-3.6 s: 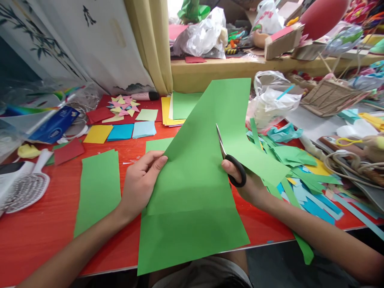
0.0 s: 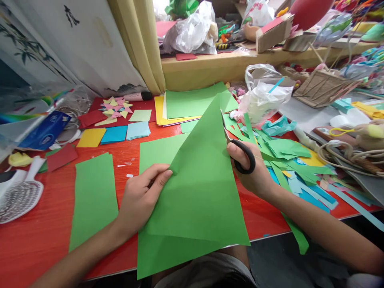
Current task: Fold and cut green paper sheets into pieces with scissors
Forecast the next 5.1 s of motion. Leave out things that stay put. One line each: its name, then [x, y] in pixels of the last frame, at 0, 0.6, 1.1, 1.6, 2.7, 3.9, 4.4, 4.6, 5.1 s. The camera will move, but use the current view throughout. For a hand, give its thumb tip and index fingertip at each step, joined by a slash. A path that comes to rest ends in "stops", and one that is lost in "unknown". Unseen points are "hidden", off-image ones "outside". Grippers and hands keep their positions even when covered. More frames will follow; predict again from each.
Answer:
black-handled scissors: [234, 146] [204, 188] [201, 189] [199, 189] [198, 191] [222, 133] [219, 141] [217, 143] [220, 142]
green paper sheet with diagonal crease: [197, 182] [189, 226] [187, 228] [186, 229] [187, 232] hidden hidden [114, 207] [165, 202]
left hand: [171, 173]/[171, 174] [174, 170]/[169, 181] [178, 171]/[167, 185] [177, 171]/[165, 186] [180, 177]/[169, 191] unknown
right hand: [223, 143]/[235, 162] [194, 203]/[203, 201] [190, 202]/[197, 201] [188, 203]/[195, 202] [189, 206]/[194, 202] [215, 141]/[219, 126] [224, 142]/[221, 137] [212, 146]/[207, 141] [194, 177]/[183, 167]

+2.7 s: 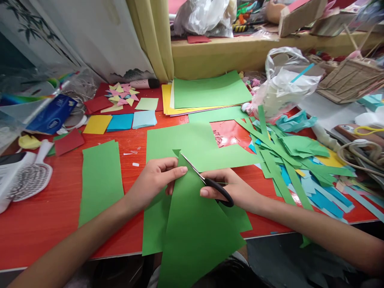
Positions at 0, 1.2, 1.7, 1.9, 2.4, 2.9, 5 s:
black-handled scissors: [209, 184] [236, 124] [230, 134] [229, 135] [233, 134] stops
green paper sheet with diagonal crease: [194, 224] hidden hidden [121, 194] [171, 192] [197, 187] [200, 180]
right hand: [199, 198]/[201, 194] [227, 132]/[232, 117] [234, 135]/[231, 130] [223, 138]/[217, 133] [204, 169]/[191, 159] [207, 158]/[217, 160] [217, 140]/[211, 140]

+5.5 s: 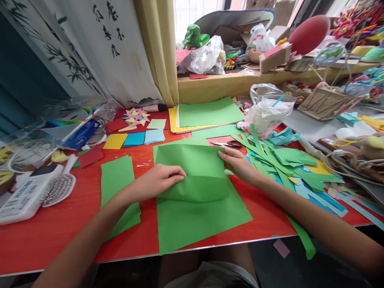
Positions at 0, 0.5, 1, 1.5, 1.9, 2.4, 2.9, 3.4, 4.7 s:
green paper sheet with diagonal crease: [195, 172] [200, 181] [196, 161] [199, 165] [201, 162] [210, 179] [217, 209] [216, 213] [221, 215]
left hand: [186, 179]/[185, 185] [177, 160]/[165, 141] [171, 156]/[171, 153] [164, 163]/[172, 161] [161, 168]/[184, 157] [193, 207]/[213, 201] [191, 167]/[188, 152] [193, 173]/[193, 163] [196, 174]/[192, 164]
right hand: [218, 152]/[217, 158] [229, 143]/[222, 144] [217, 154]/[214, 148] [224, 150]/[220, 147] [236, 134]/[225, 137] [223, 145]/[219, 147] [212, 161]/[209, 159] [210, 165]/[204, 160] [212, 163]/[206, 164]

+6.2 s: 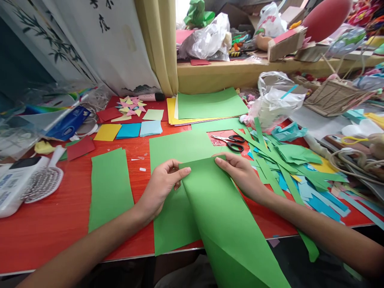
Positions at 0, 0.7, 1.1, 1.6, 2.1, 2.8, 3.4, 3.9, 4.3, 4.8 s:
green paper sheet with diagonal crease: [225, 220] [228, 222] [231, 222] [229, 223] [241, 225] [192, 159] [192, 156] [195, 155] stops
left hand: [192, 167]/[183, 173] [194, 169]/[182, 174] [189, 166]/[180, 170] [189, 165]/[184, 164] [194, 173]/[190, 175] [157, 139]/[156, 142] [154, 138]/[153, 140] [156, 139]/[155, 140] stops
right hand: [217, 159]/[209, 161] [219, 157]/[208, 161] [218, 156]/[218, 166] [217, 157]/[215, 165] [207, 181]/[217, 186] [219, 153]/[219, 149] [225, 143]/[228, 151] [230, 140]/[237, 152] [230, 139]/[235, 151] [231, 139]/[244, 151]

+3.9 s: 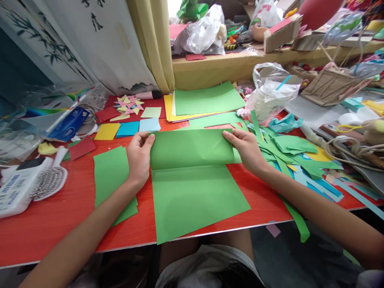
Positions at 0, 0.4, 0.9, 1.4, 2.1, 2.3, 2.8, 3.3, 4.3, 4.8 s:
green paper sheet with diagonal crease: [192, 149] [192, 149] [193, 148] [193, 149] [193, 149] [192, 149] [192, 149] [195, 157] [197, 158] [199, 157]
left hand: [154, 135]/[153, 136] [154, 136]/[153, 137] [155, 136]/[154, 137] [156, 137]/[155, 137] [155, 137]/[155, 137] [154, 137]/[153, 137] [153, 137]/[153, 137] [161, 149]/[169, 144] [186, 160]/[183, 148] [193, 176]/[197, 160]
right hand: [225, 133]/[232, 144] [225, 132]/[231, 143] [226, 132]/[240, 143] [226, 131]/[242, 143] [226, 133]/[238, 143] [226, 134]/[235, 144] [225, 134]/[228, 141] [220, 139]/[227, 147] [217, 142]/[222, 148] [221, 140]/[219, 136]

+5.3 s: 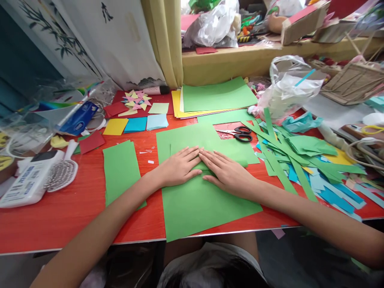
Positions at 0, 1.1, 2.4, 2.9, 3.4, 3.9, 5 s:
left hand: [202, 173]/[206, 155] [237, 202]/[231, 170] [185, 204]/[176, 174] [253, 197]/[242, 168] [202, 195]/[205, 172] [178, 195]/[179, 173] [175, 160]/[178, 157]
right hand: [203, 178]/[199, 155] [236, 200]/[229, 165] [249, 194]/[243, 169] [249, 191]/[243, 170] [253, 184]/[243, 171] [259, 181]/[243, 172] [260, 174]/[250, 158]

